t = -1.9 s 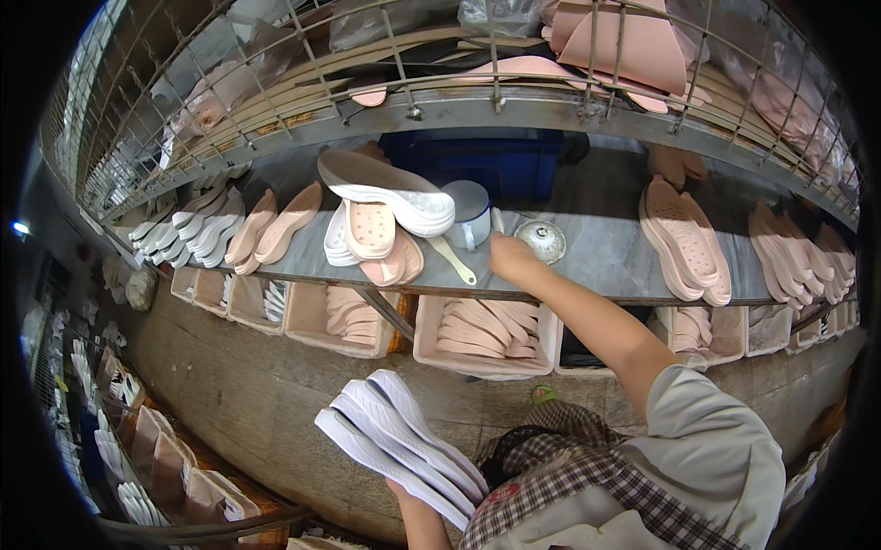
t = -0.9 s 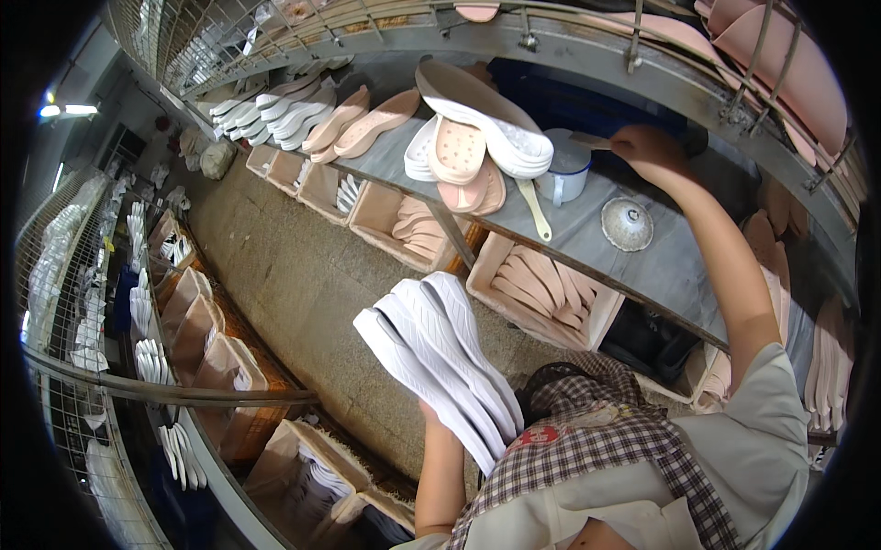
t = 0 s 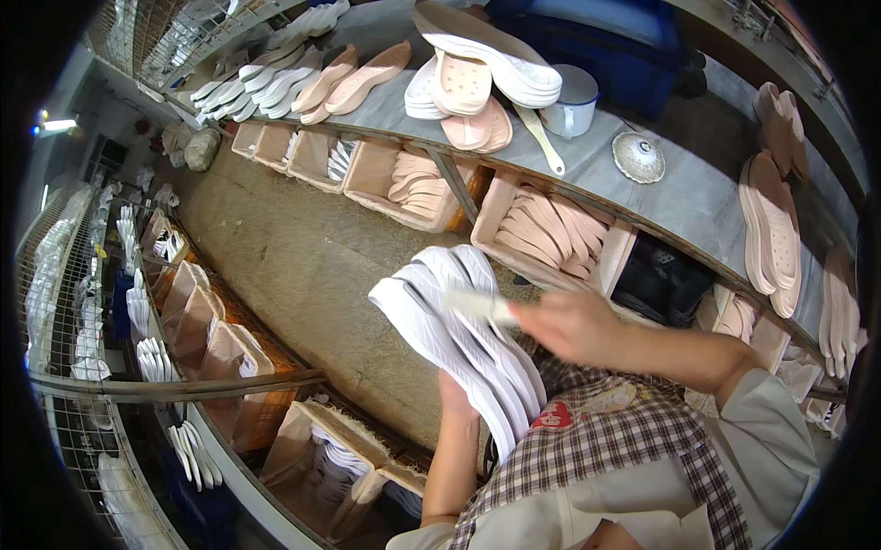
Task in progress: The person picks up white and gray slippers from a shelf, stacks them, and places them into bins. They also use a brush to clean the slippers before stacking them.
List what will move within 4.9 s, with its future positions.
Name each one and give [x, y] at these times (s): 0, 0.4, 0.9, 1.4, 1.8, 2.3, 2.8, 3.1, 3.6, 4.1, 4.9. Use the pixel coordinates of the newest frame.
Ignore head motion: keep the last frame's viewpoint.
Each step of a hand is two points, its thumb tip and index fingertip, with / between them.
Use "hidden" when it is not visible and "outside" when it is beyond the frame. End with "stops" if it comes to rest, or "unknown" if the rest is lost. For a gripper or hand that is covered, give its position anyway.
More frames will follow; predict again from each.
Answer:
small cream cleaning brush: [489, 308] [487, 311] [501, 324] [497, 240] [509, 365] [484, 288] [495, 310] [517, 369] [508, 362] [490, 318] [531, 376]
stack of white slipper soles: [461, 341] [463, 350] [466, 348] [436, 361] [438, 360] [440, 358] [437, 358] [446, 357] [453, 351] [462, 346] [451, 356]
left hand: [449, 343]/[469, 322] [457, 352]/[476, 332] [459, 350]/[478, 332] [441, 351]/[458, 329] [443, 347]/[459, 326] [452, 346]/[471, 325] [448, 346]/[467, 324] [403, 339]/[418, 305] [442, 352]/[463, 327] [441, 336]/[461, 310] [448, 350]/[485, 319]
right hand: [523, 326]/[509, 312] [527, 331]/[513, 317] [536, 330]/[522, 318] [535, 267]/[521, 256] [545, 363]/[529, 354] [534, 324]/[519, 310] [539, 311]/[527, 298] [564, 354]/[548, 343] [565, 363]/[550, 353] [544, 309]/[534, 303] [569, 377]/[555, 367]

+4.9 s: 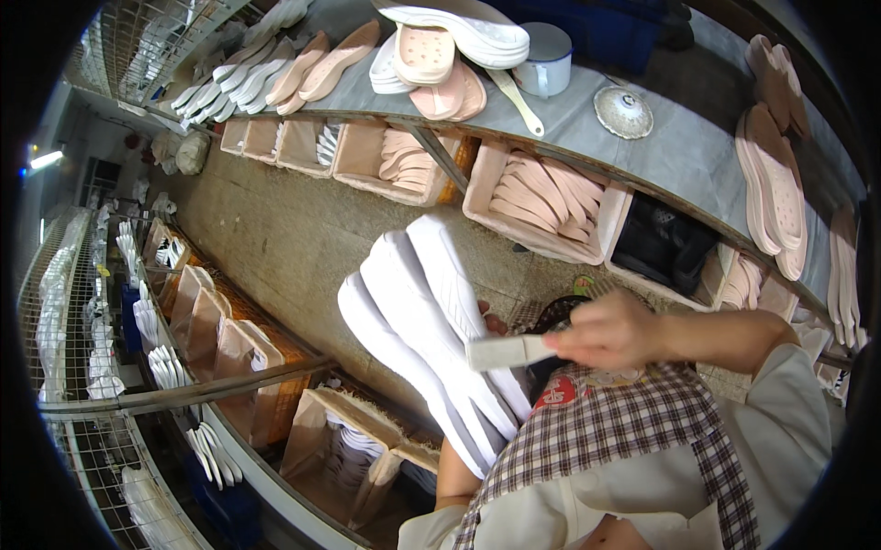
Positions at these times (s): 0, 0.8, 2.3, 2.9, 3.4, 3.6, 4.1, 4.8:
small cream cleaning brush: [515, 351] [549, 52] [500, 331] [506, 327] [454, 289] [464, 329] [421, 237] [468, 319]
right hand: [556, 350]/[540, 340] [571, 47]/[575, 48] [537, 322]/[521, 312] [540, 323]/[530, 316] [513, 298]/[496, 284] [504, 305]/[487, 292] [494, 270]/[478, 256] [516, 305]/[498, 292]

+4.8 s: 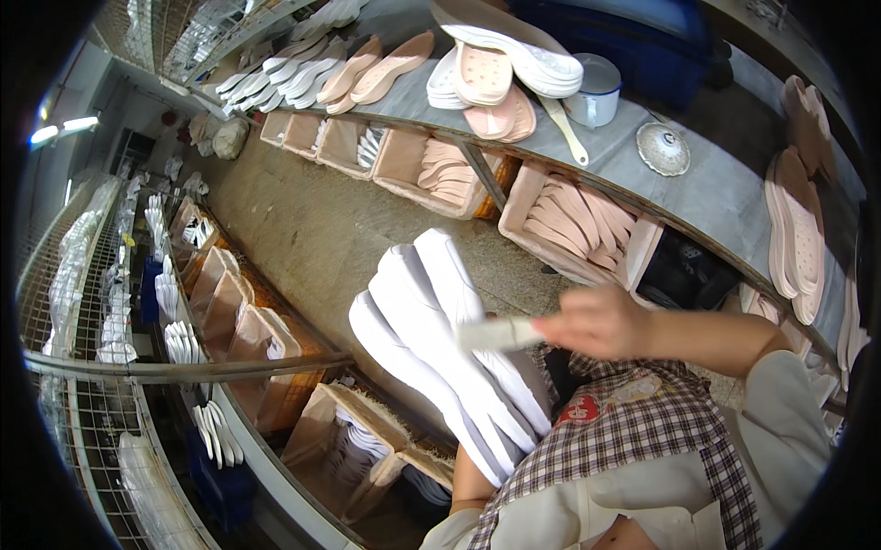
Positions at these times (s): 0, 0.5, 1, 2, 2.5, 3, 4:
small cream cleaning brush: [504, 333] [517, 328] [533, 225] [544, 208] [538, 161] [662, 154] [540, 281]
stack of white slipper soles: hidden hidden hidden [464, 344] [476, 330] [410, 334] [413, 364]
right hand: [550, 324]/[535, 311] [554, 333]/[540, 317] [571, 272]/[559, 261] [581, 234]/[571, 221] [581, 182]/[572, 164] [671, 158]/[659, 157] [593, 287]/[577, 270]

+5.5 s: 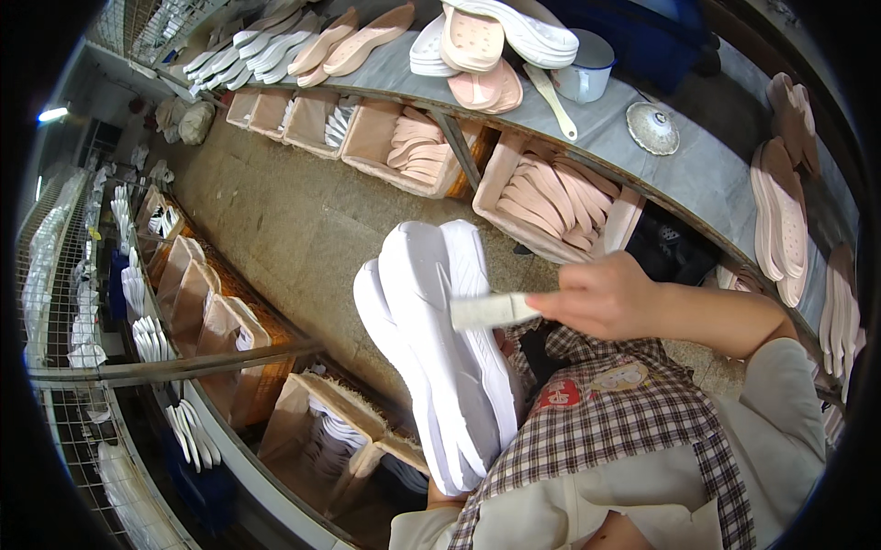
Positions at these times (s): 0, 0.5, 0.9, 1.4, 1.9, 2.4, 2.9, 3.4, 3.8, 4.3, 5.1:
small cream cleaning brush: [498, 311] [488, 257] [478, 360] [628, 144] [642, 121] [616, 112] stops
stack of white slipper soles: [438, 351] [419, 356] [431, 357] [400, 357] [404, 355] [406, 343] [408, 341] [423, 373] [489, 397] [527, 492] outside
left hand: [385, 287]/[380, 262] [415, 343]/[441, 305] [431, 334]/[467, 301] [399, 350]/[421, 320] [404, 347]/[421, 305] [393, 320]/[410, 280] [378, 345]/[392, 306] [398, 369]/[405, 336] [468, 399]/[467, 365] [518, 496]/[500, 474] outside
right hand: [559, 335]/[537, 324] [549, 272]/[531, 254] [532, 365]/[511, 353] [648, 174]/[638, 161] [649, 124]/[641, 120] [600, 218]/[588, 198] [444, 371]/[441, 316] [448, 364]/[447, 348] [534, 411]/[505, 362] [567, 456]/[529, 473] outside

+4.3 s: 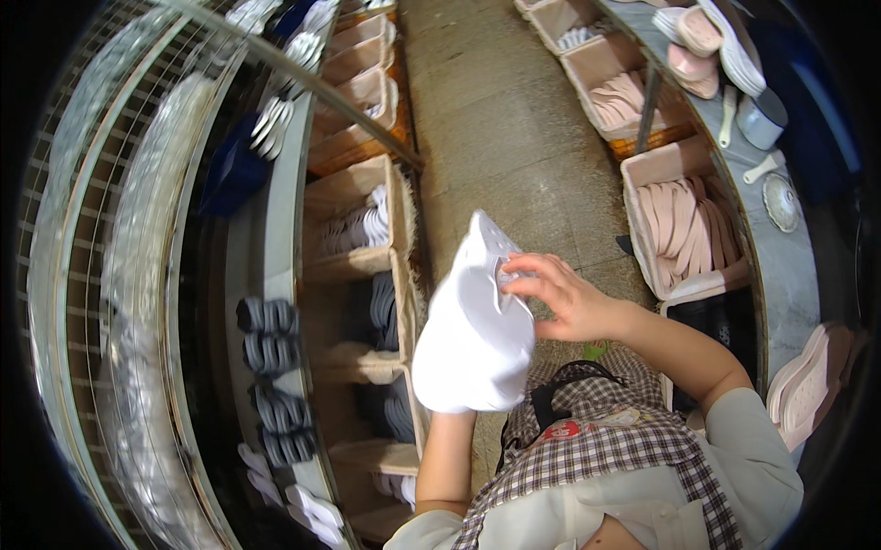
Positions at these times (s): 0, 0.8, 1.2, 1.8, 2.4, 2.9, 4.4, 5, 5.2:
stack of white slipper soles: [475, 323] [397, 454] [384, 491] [425, 523] [382, 544] [335, 549] [313, 514] stops
white slipper sole: [264, 488] [264, 488] [264, 488] [264, 488] [264, 488] hidden [265, 482] [251, 451] [245, 454]
left hand: [465, 322]/[470, 300] [387, 467]/[386, 445] [364, 516]/[378, 495] [421, 533]/[421, 513] outside/[372, 548] outside [274, 490]/[274, 486] [275, 460]/[262, 456] [259, 461]/[259, 456]
right hand: [534, 322]/[505, 286] [411, 489]/[403, 466] [417, 508]/[400, 476] [461, 540]/[433, 522] outside/[369, 532] [313, 531]/[312, 524] [314, 496]/[316, 489] [425, 519]/[424, 517] [426, 517]/[425, 515]

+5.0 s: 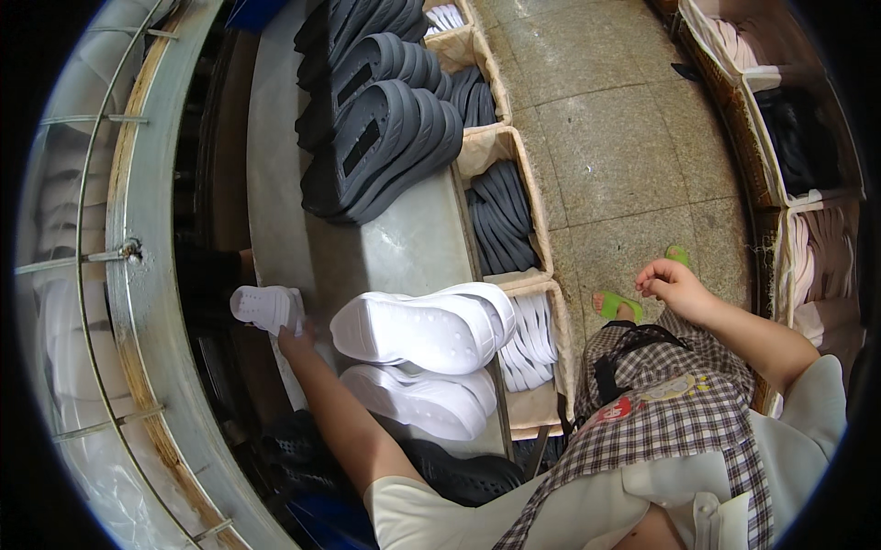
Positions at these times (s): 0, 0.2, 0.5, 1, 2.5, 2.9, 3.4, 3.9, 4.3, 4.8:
white slipper sole: [268, 311] [258, 311] [293, 325] [703, 271] [601, 408] [552, 486] [525, 519] [471, 530] [466, 509] [726, 145]
white slipper sole: [279, 302] [273, 308] [318, 312] [773, 241] [677, 400] [714, 321] [731, 300] [397, 325] stops
left hand: [308, 320]/[285, 324] [282, 318]/[281, 316] [319, 402]/[324, 374] [686, 386]/[648, 325] [648, 396]/[571, 386] [559, 484]/[568, 438] [541, 506]/[542, 468] [488, 518]/[490, 491] [511, 511]/[514, 472] [679, 148]/[615, 109]
right hand: [643, 285]/[637, 285] [644, 279]/[638, 279] [607, 275]/[589, 262] [781, 348]/[707, 224] [724, 407]/[689, 377] [740, 330]/[678, 330] [734, 297]/[701, 371] [448, 260]/[418, 252] [408, 267]/[398, 237] [791, 182]/[757, 140]

